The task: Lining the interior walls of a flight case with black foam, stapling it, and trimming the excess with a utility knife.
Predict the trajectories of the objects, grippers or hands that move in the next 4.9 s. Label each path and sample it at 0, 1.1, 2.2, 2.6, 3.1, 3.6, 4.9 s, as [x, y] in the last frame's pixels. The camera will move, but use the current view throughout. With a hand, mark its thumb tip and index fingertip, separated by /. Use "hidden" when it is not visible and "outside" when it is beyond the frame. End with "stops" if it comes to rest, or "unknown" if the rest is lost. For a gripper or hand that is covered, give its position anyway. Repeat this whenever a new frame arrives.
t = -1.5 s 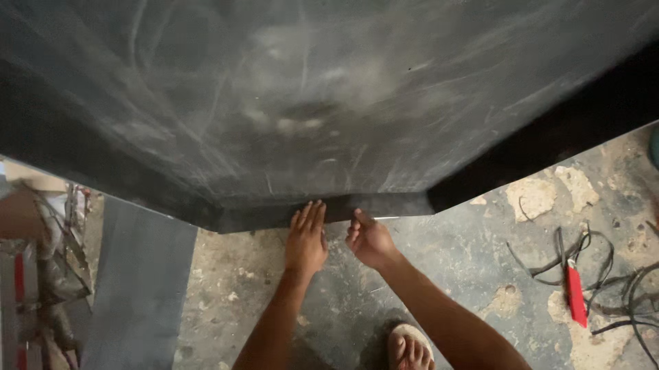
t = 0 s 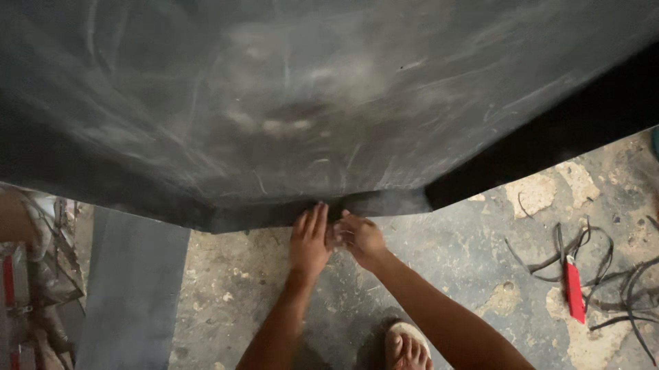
left hand: [332, 235]/[327, 212] [337, 241]/[339, 215] [345, 233]/[356, 211] [342, 240]/[348, 210] [342, 239]/[349, 210] [342, 239]/[349, 211] [304, 248]/[300, 217]
right hand: [344, 219]/[340, 227] [370, 215]/[364, 226] [380, 227]/[371, 237] [378, 233]/[386, 205] [380, 239]/[389, 207] [386, 233]/[394, 206] [331, 236]/[349, 207]

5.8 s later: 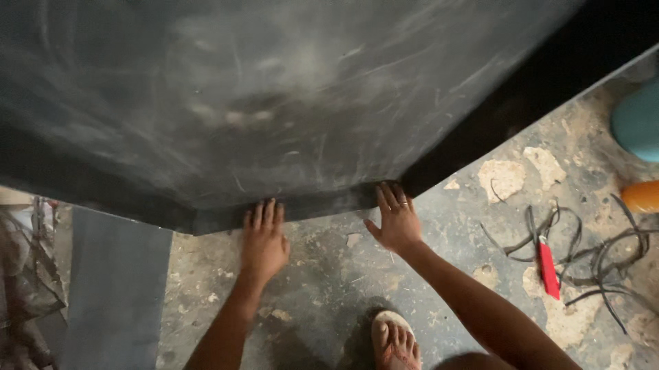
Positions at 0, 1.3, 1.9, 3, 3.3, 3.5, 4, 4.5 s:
left hand: [285, 243]/[281, 212] [404, 240]/[406, 201] [310, 240]/[300, 207] [243, 248]/[212, 223] [243, 246]/[211, 221] [248, 251]/[211, 224] [298, 255]/[275, 215] [302, 243]/[287, 209]
right hand: [368, 229]/[379, 195] [438, 177]/[438, 179] [440, 171]/[442, 170] [393, 204]/[401, 191] [393, 207]/[400, 210] [386, 206]/[400, 207] [372, 238]/[382, 208] [363, 223]/[364, 209]

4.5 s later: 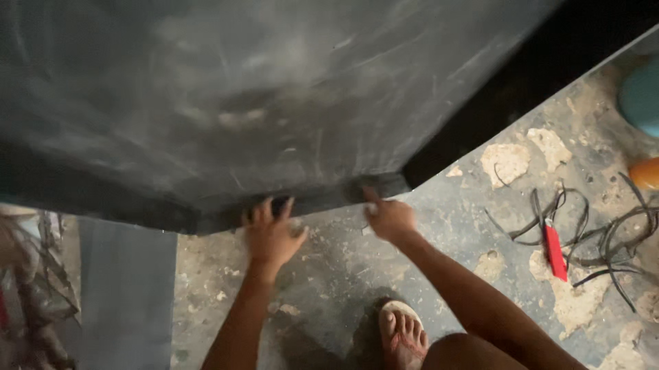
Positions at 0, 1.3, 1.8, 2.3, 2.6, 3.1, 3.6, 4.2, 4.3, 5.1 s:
red utility knife: [555, 251] [556, 243] [429, 242] [218, 229] [219, 227] [210, 226] [212, 228] [278, 218] [291, 215] [398, 193]
long thin black foam offcut: hidden hidden hidden hidden hidden hidden [216, 227] [238, 241] [241, 245] [260, 258]
left hand: [307, 237]/[290, 204] [209, 235]/[215, 239] [209, 239]/[216, 233] [243, 258]/[233, 232] [245, 244]/[232, 233] [215, 236]/[223, 235] [213, 241]/[216, 236] [198, 284]/[195, 277] [193, 297]/[191, 289] [185, 357]/[141, 346]
right hand: [367, 215]/[368, 201] [546, 256]/[558, 252] [437, 244]/[426, 233] [245, 236]/[233, 224] [235, 235]/[239, 220] [232, 231]/[227, 222] [238, 232]/[242, 227] [297, 218]/[282, 210] [310, 216]/[297, 207] [410, 205]/[398, 190]

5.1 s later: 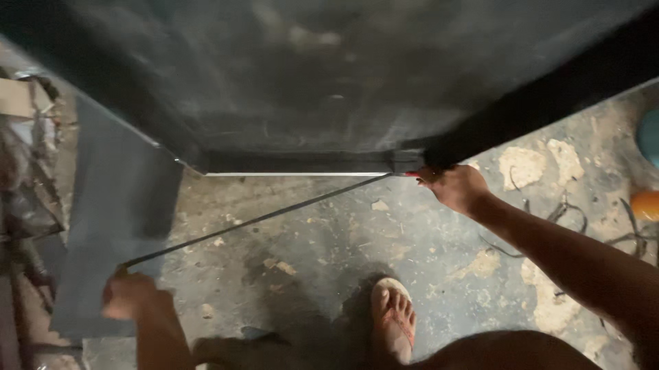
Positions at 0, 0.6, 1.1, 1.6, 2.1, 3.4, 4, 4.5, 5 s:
red utility knife: [417, 175] [445, 175] [455, 219] [464, 261] stops
foam-lined flight case lid: [324, 60] [324, 60] [324, 60] [324, 60] [324, 60] [359, 30] [353, 46] [327, 26] [334, 58]
long thin black foam offcut: [257, 219] [255, 209] [251, 193] [545, 238] [528, 245] hidden hidden hidden hidden
left hand: [168, 304]/[123, 286] [133, 318]/[100, 306] [337, 253]/[346, 247] [509, 236]/[509, 235] [374, 84]/[400, 55] outside [53, 109]/outside [54, 79]/[13, 61] [142, 149]/[138, 160]
right hand: [424, 190]/[415, 173] [463, 190]/[442, 178] [450, 235]/[458, 233] [505, 246]/[517, 223] [506, 264]/[511, 249] outside outside unknown

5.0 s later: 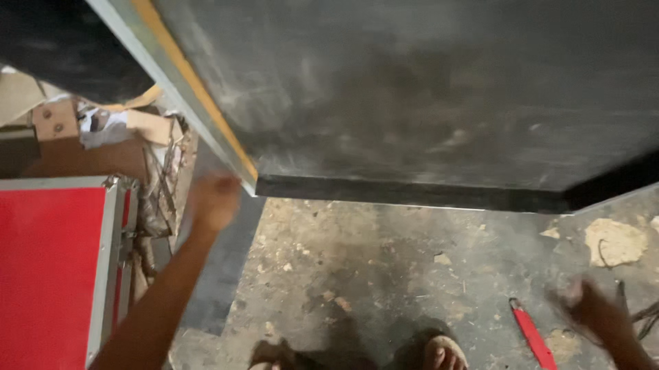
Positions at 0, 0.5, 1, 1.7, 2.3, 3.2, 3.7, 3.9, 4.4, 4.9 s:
red utility knife: [532, 334] [528, 331] [496, 282] [292, 195] [280, 189] [282, 192] [283, 191] [283, 190] [280, 190] [288, 190]
left hand: [245, 180]/[238, 187] [267, 198]/[267, 193] [263, 196]/[272, 199] [271, 201]/[272, 200] [274, 204]/[275, 202] [267, 204]/[272, 202] [267, 204]/[272, 202] [265, 204]/[273, 202] [263, 210]/[270, 207] [260, 215]/[267, 211]
right hand: [561, 298]/[577, 291] [520, 329]/[534, 340] [489, 273]/[491, 279] [308, 213]/[306, 202] [297, 200]/[301, 196] [297, 200]/[301, 196] [296, 197]/[304, 196] [300, 196]/[304, 196] [304, 196]/[307, 198] [314, 196]/[315, 196]

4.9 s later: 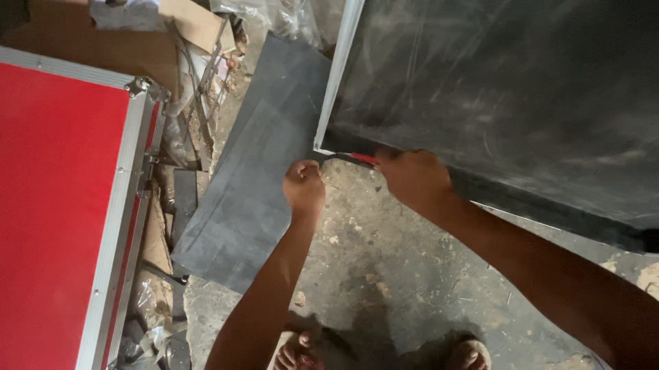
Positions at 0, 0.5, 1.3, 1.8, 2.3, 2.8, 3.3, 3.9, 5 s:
red utility knife: [367, 158] [391, 170] [406, 171] [402, 170] [398, 163] [396, 162] [403, 169] [427, 173] [440, 183]
left hand: [311, 174]/[317, 171] [301, 187]/[306, 184] [367, 186]/[362, 181] [372, 187]/[377, 183] [372, 189]/[375, 185] [370, 189]/[373, 185] [367, 199]/[369, 195] [363, 210]/[364, 207] [406, 190]/[404, 191]
right hand: [390, 171]/[391, 172] [417, 181]/[420, 186] [426, 182]/[423, 178] [429, 179]/[421, 176] [416, 164]/[427, 176] [410, 164]/[419, 169] [424, 169]/[432, 178] [450, 177]/[450, 186] [463, 194]/[471, 198]

